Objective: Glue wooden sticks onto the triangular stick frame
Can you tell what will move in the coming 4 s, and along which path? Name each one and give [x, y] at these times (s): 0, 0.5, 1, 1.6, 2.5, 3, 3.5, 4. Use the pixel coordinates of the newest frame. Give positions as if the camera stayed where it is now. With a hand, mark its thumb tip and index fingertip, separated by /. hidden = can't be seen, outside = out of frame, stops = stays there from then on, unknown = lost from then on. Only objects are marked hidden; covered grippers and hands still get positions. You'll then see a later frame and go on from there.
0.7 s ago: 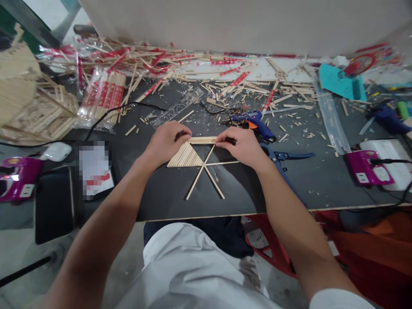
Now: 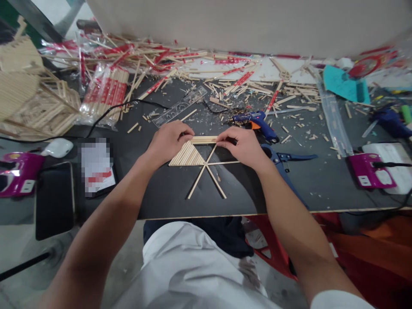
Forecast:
left hand: [190, 136]/[192, 137] [190, 136]/[192, 137] [191, 136]/[193, 137] [195, 140]/[192, 137] [196, 140]/[192, 137] [195, 140]/[192, 137] [195, 139]/[193, 139] [204, 141]/[201, 144]

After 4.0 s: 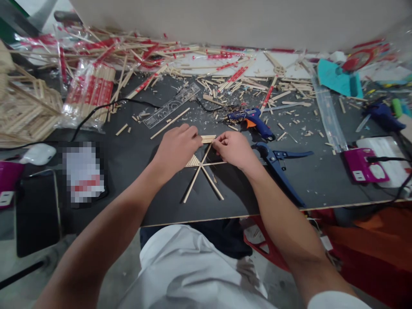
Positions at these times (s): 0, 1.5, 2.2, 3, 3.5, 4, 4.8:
blue cutting pliers: [276, 163] [276, 163] [276, 163] [276, 163] [276, 163] [276, 163] [281, 175]
left hand: [198, 142]/[196, 145] [198, 145]/[197, 147] [198, 147]/[198, 148] [200, 146]/[202, 147] [193, 142]/[203, 141] [191, 141]/[202, 140] [195, 137]/[200, 134]
right hand: [213, 144]/[215, 147] [207, 146]/[213, 144] [208, 148]/[213, 148] [203, 155]/[209, 150] [244, 261]/[221, 251] unknown

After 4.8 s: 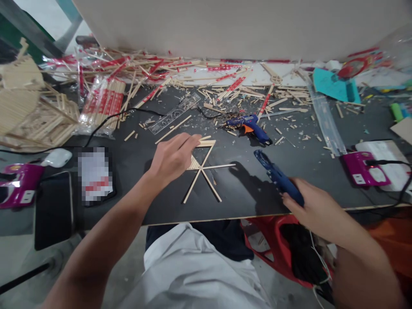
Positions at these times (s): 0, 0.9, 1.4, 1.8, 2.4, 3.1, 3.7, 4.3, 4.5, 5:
blue cutting pliers: [278, 178] [218, 157] [216, 155] [215, 155] [216, 154] [215, 154] [213, 152] [211, 151] [211, 151] [218, 146]
right hand: [279, 190]/[279, 190] [215, 168]/[217, 176] [215, 169]/[217, 176] [214, 169]/[216, 176] [214, 169]/[217, 177] [213, 168]/[216, 177] [209, 163]/[215, 176] [208, 161]/[212, 173] [208, 161]/[213, 174] [213, 156]/[217, 172]

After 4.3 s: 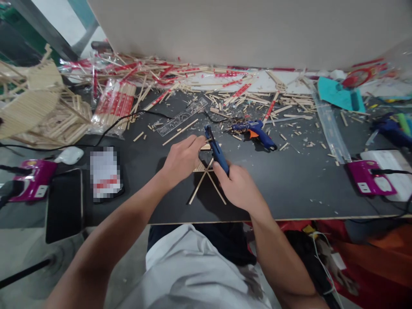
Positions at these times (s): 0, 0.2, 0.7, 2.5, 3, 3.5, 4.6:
blue cutting pliers: [218, 154] [218, 154] [225, 149] [282, 169] stops
blue hot glue gun: [256, 130] [256, 130] [256, 130] [256, 130] [256, 130] [256, 130] [261, 112]
short wooden stick: [207, 141] [207, 141] [207, 141] hidden hidden hidden [191, 128]
left hand: [199, 145]/[204, 146] [198, 145]/[204, 146] [198, 144]/[204, 146] [201, 149]/[201, 149] [202, 149]/[202, 149] [202, 148]/[201, 149] [188, 131]/[192, 134]

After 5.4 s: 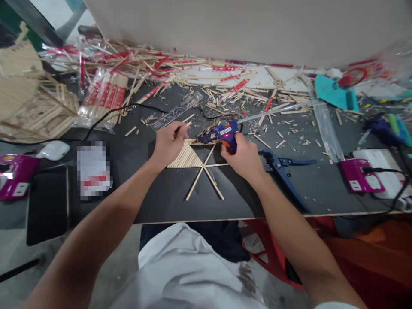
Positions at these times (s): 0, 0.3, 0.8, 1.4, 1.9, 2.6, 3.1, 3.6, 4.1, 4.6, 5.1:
blue hot glue gun: [223, 133] [223, 134] [223, 134] [223, 135] [252, 130] [250, 134] [251, 135] [252, 134] [257, 128] stops
short wooden stick: [187, 124] [187, 125] [188, 126] [188, 126] [188, 127] [189, 127] [189, 128] [188, 128] [196, 134] [203, 139] [201, 140]
left hand: [184, 128]/[188, 133] [184, 128]/[188, 134] [186, 129]/[189, 134] [186, 129]/[189, 135] [186, 130]/[189, 136] [185, 130]/[189, 136] [186, 130]/[189, 137] [186, 131]/[189, 138] [194, 136]/[197, 136] [200, 141]/[201, 140] [200, 142]/[200, 143]
right hand: [224, 147]/[227, 142] [223, 147]/[225, 142] [224, 148]/[225, 144] [224, 148]/[225, 143] [241, 141]/[252, 135] [248, 144]/[250, 137] [249, 145]/[249, 144] [252, 145]/[250, 140] [253, 134]/[263, 129] [209, 138]/[206, 141] [204, 142]/[202, 146]

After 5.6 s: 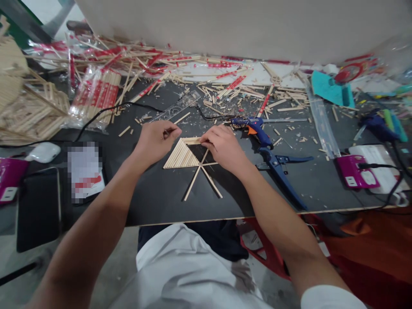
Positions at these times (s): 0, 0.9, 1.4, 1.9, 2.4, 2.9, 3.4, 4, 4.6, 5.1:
wooden stick frame with spokes: [196, 160] [196, 160] [196, 160] [196, 160] [196, 160] [204, 163] [203, 156] [200, 158] [198, 161] [199, 162]
short wooden stick: [192, 139] [192, 139] [198, 138] [195, 138] [198, 139] [200, 141] [202, 131] [200, 133] [199, 137] [200, 140]
left hand: [179, 132]/[180, 135] [182, 139]/[183, 141] [181, 139]/[183, 140] [182, 139]/[183, 141] [181, 137]/[180, 139] [191, 157]/[186, 140] [190, 143]/[187, 134] [192, 142]/[188, 139] [177, 127]/[178, 134] [173, 129]/[178, 128]
right hand: [202, 142]/[201, 145] [199, 142]/[199, 145] [218, 132]/[212, 134] [205, 142]/[205, 139] [222, 136]/[213, 136] [220, 142]/[211, 140] [224, 133]/[215, 126] [222, 136]/[213, 130] [221, 136]/[212, 138] [220, 139]/[215, 139]

